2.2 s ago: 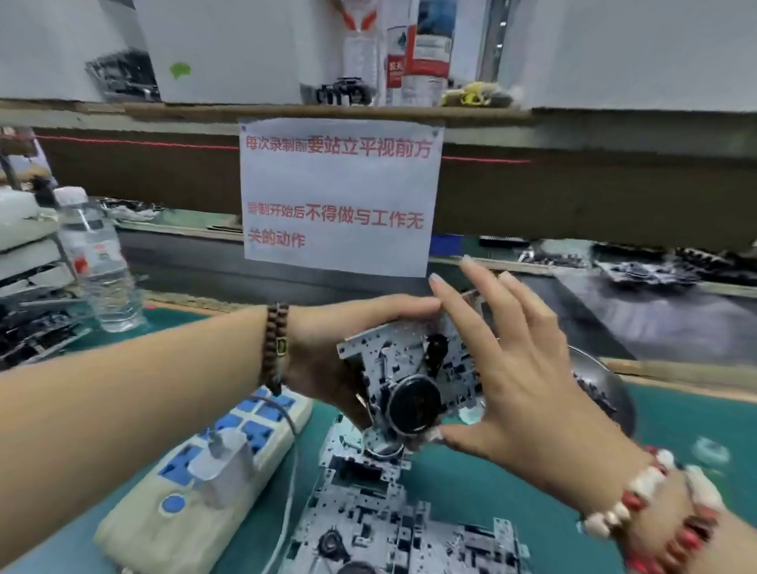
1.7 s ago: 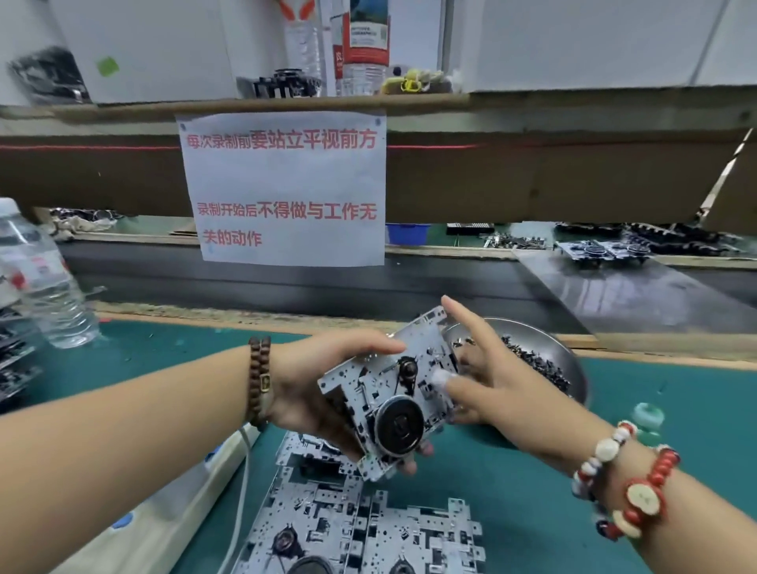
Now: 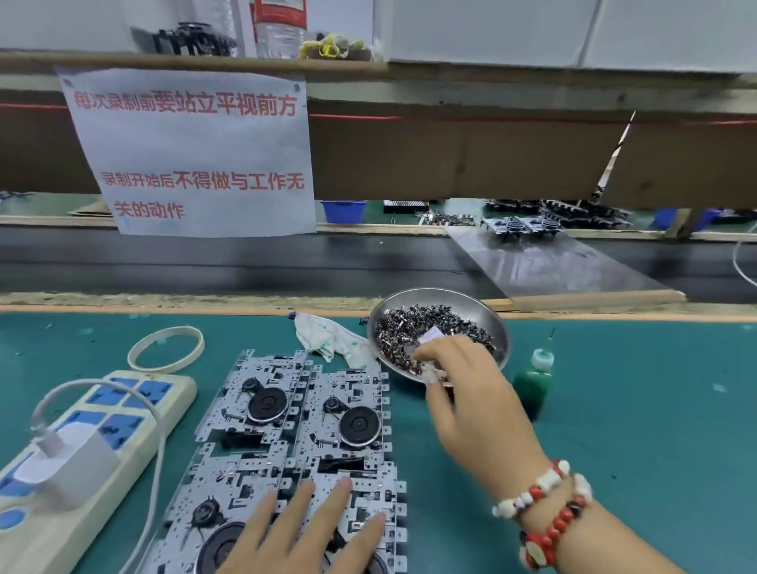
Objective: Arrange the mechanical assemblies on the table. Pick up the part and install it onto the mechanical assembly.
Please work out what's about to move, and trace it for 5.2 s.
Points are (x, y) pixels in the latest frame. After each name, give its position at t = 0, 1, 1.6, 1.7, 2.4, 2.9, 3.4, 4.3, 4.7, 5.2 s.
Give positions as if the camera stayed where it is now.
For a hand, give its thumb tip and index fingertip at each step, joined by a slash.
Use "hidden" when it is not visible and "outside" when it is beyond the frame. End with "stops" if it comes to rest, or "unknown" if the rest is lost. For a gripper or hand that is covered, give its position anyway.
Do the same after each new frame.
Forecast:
grey metal mechanical assembly with black flywheel: (352, 527) (480, 500) (478, 503) (469, 515) (488, 457) (457, 477) (454, 468) (455, 473) stops
green squeeze bottle with needle tip: (533, 387) (563, 386) (562, 393) (563, 395) (584, 389) (578, 403) (577, 394) stops
tiny metal part: hidden hidden hidden hidden hidden hidden hidden hidden (455, 349) (473, 397)
left hand: (394, 559)/(387, 532) (527, 560)/(498, 446) (563, 523)/(532, 436) (557, 537)/(530, 451) (567, 481)/(527, 402) (539, 505)/(504, 411) (456, 438)/(477, 433) (446, 411)/(458, 385) (445, 409)/(459, 391) (444, 406)/(457, 392)
right hand: (428, 368)/(411, 353) (558, 378)/(550, 374) (568, 402)/(549, 391) (565, 403)/(551, 388) (563, 394)/(583, 378) (562, 402)/(593, 379) (438, 355)/(425, 349) (446, 343)/(439, 339) (454, 347)/(456, 346) (471, 401)/(471, 394)

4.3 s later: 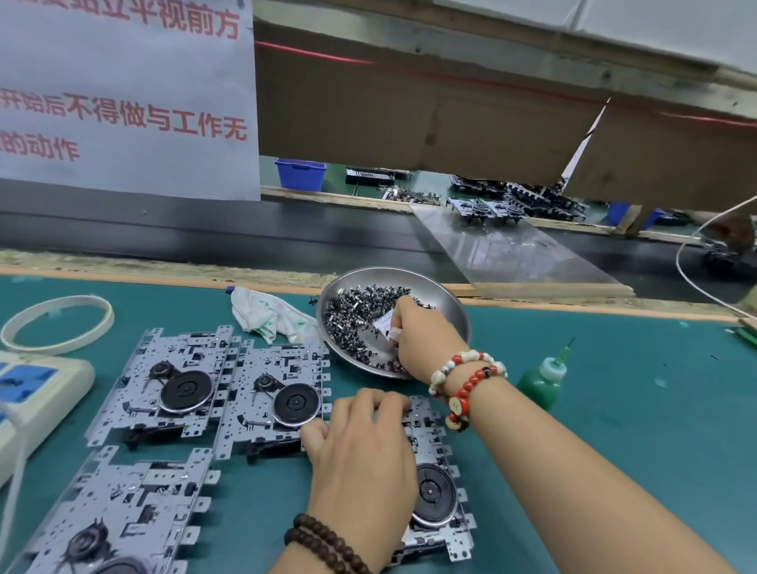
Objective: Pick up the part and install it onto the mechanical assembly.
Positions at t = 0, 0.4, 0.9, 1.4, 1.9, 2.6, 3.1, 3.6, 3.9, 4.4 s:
grey metal mechanical assembly with black flywheel: (405, 477) (402, 479) (403, 480) (406, 482) (408, 485) (410, 488) (412, 488) (415, 490) stops
tiny metal part: hidden (413, 337) (430, 392) (434, 411) (428, 406) (425, 417) stops
left hand: (399, 408)/(413, 378) (398, 406)/(414, 385) (397, 402)/(413, 386) (433, 398)/(432, 404) (428, 392)/(429, 408) (419, 391)/(426, 402) (421, 390)/(425, 406) (423, 393)/(425, 408) (421, 394)/(425, 413) (425, 403)/(438, 412)
right hand: (404, 328)/(396, 324) (412, 334)/(414, 334) (427, 396)/(428, 390) (433, 412)/(439, 408) (425, 411)/(428, 404) (426, 416)/(432, 428) (427, 416)/(435, 431) (423, 420)/(423, 425) (424, 424)/(424, 422) (428, 424)/(426, 418)

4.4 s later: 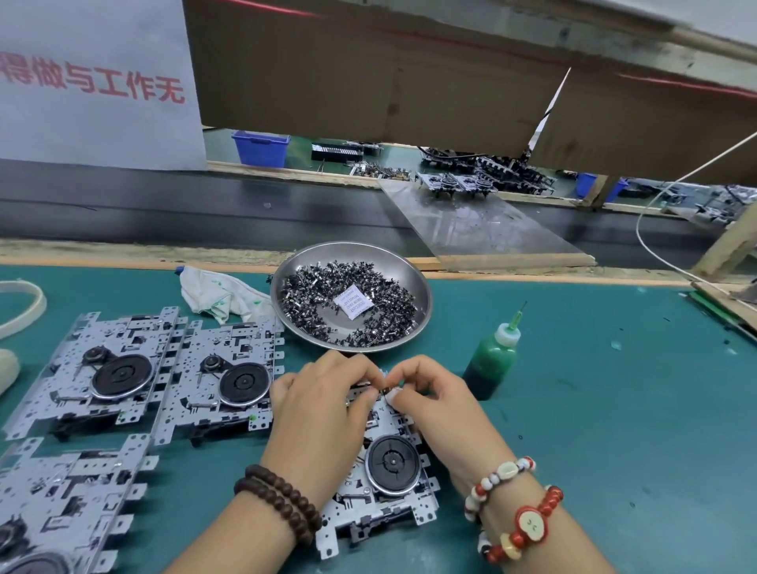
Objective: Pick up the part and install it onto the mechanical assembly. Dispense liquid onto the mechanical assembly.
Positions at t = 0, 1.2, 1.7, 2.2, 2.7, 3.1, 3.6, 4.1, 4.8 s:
grey metal mechanical assembly with black flywheel: (374, 459) (378, 460) (387, 483) (382, 475) (390, 472) (399, 466) stops
green squeeze bottle with needle tip: (490, 363) (471, 357) (513, 355) (497, 362) (495, 372) (495, 370) (489, 375) stops
left hand: (380, 374)/(392, 382) (372, 363)/(377, 348) (389, 376)/(397, 373) (383, 375)/(393, 377) (383, 374)/(393, 379) (380, 372)/(392, 375) stops
right hand: (386, 395)/(382, 389) (447, 364)/(455, 333) (511, 360)/(525, 351) (475, 381)/(490, 338) (502, 361)/(480, 350) (497, 366)/(489, 357) (490, 368)/(482, 366) (484, 370)/(480, 366) (481, 369)/(483, 363)

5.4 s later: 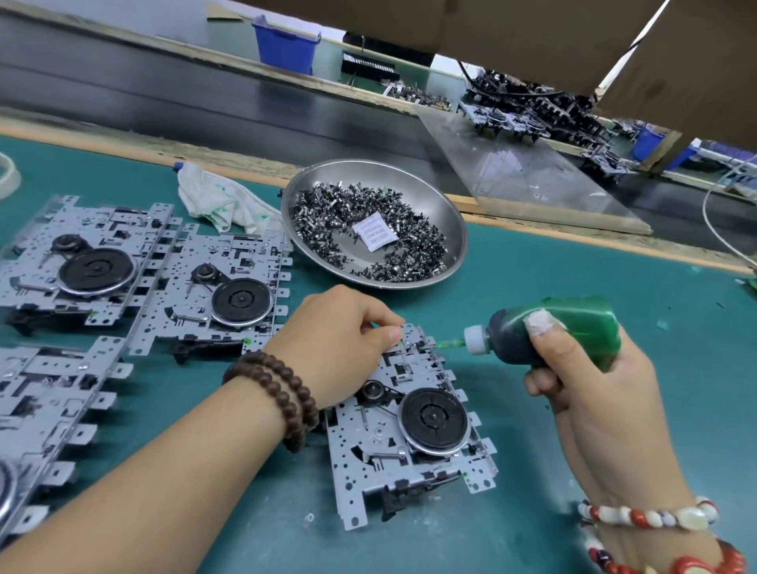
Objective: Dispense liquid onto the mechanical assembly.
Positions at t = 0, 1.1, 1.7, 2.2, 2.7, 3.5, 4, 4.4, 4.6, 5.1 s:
green squeeze bottle with needle tip: (549, 331) (554, 335) (553, 336) (553, 336) (554, 334) (553, 335) (552, 336) (555, 335) (556, 335) (565, 332)
right hand: (558, 326)/(527, 313) (556, 330)/(533, 316) (558, 329)/(534, 315) (557, 327)/(535, 316) (550, 328)/(532, 316) (542, 329)/(536, 316) (558, 329)/(536, 313) (531, 324)/(538, 316) (542, 329)/(538, 314) (548, 323)/(546, 318)

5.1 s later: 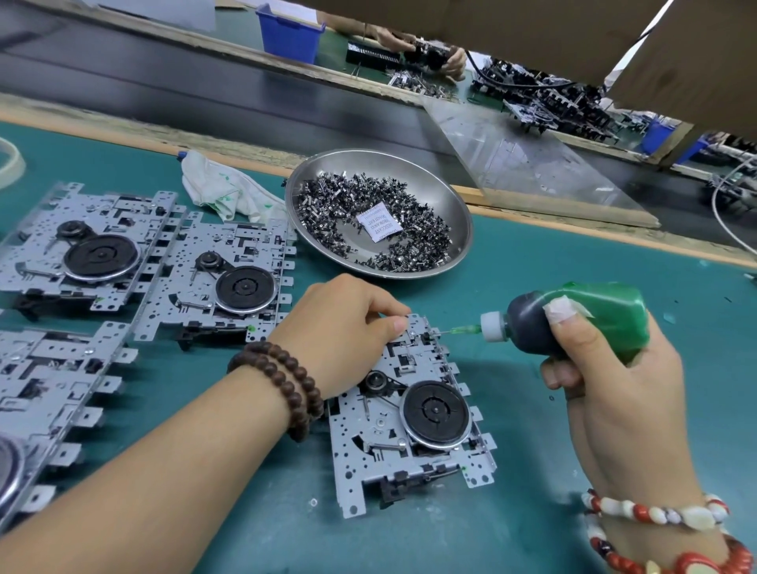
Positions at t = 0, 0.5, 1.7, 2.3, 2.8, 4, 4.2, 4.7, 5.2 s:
green squeeze bottle with needle tip: (571, 321) (540, 342) (495, 352) (490, 354) (493, 354) (497, 354) (500, 354) (554, 316) (560, 324)
left hand: (408, 308)/(419, 305) (417, 308)/(426, 295) (394, 293)/(418, 292) (395, 293)/(417, 293) (395, 292)/(418, 293) (395, 291)/(420, 295) (394, 291)/(419, 296) (392, 290)/(421, 297) (364, 345)/(369, 270)
right hand: (554, 312)/(552, 307) (507, 336)/(522, 343) (481, 356)/(459, 334) (493, 365)/(460, 333) (492, 360)/(463, 333) (479, 367)/(469, 341) (474, 362)/(474, 342) (581, 293)/(535, 291) (565, 312)/(515, 297)

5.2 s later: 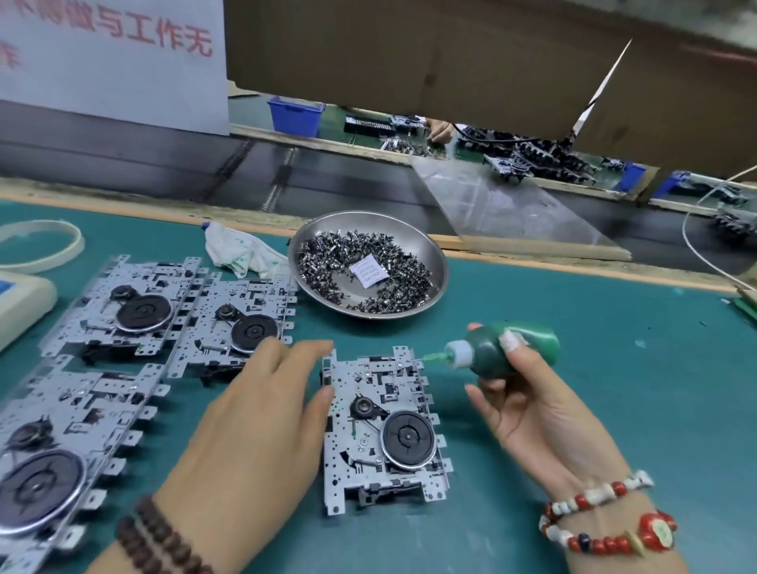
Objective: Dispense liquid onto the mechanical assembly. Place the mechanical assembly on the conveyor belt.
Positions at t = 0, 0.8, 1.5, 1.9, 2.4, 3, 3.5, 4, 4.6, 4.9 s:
grey metal mechanical assembly with black flywheel: (383, 426) (383, 417) (382, 422) (380, 425) (379, 423) (370, 347) (536, 279) (494, 232) (483, 219) hidden
green squeeze bottle with needle tip: (506, 350) (521, 350) (477, 368) (460, 379) (462, 378) (473, 365) stops
left hand: (342, 372)/(348, 313) (350, 422)/(337, 369) (350, 430)/(337, 364) (348, 422)/(331, 354) (348, 422)/(332, 350) (326, 361)/(301, 257) unknown
right hand: (503, 340)/(472, 330) (511, 339)/(502, 335) (462, 386)/(461, 356) (437, 396)/(449, 357) (435, 397)/(458, 357) (555, 387)/(551, 380) outside/(537, 343) unknown

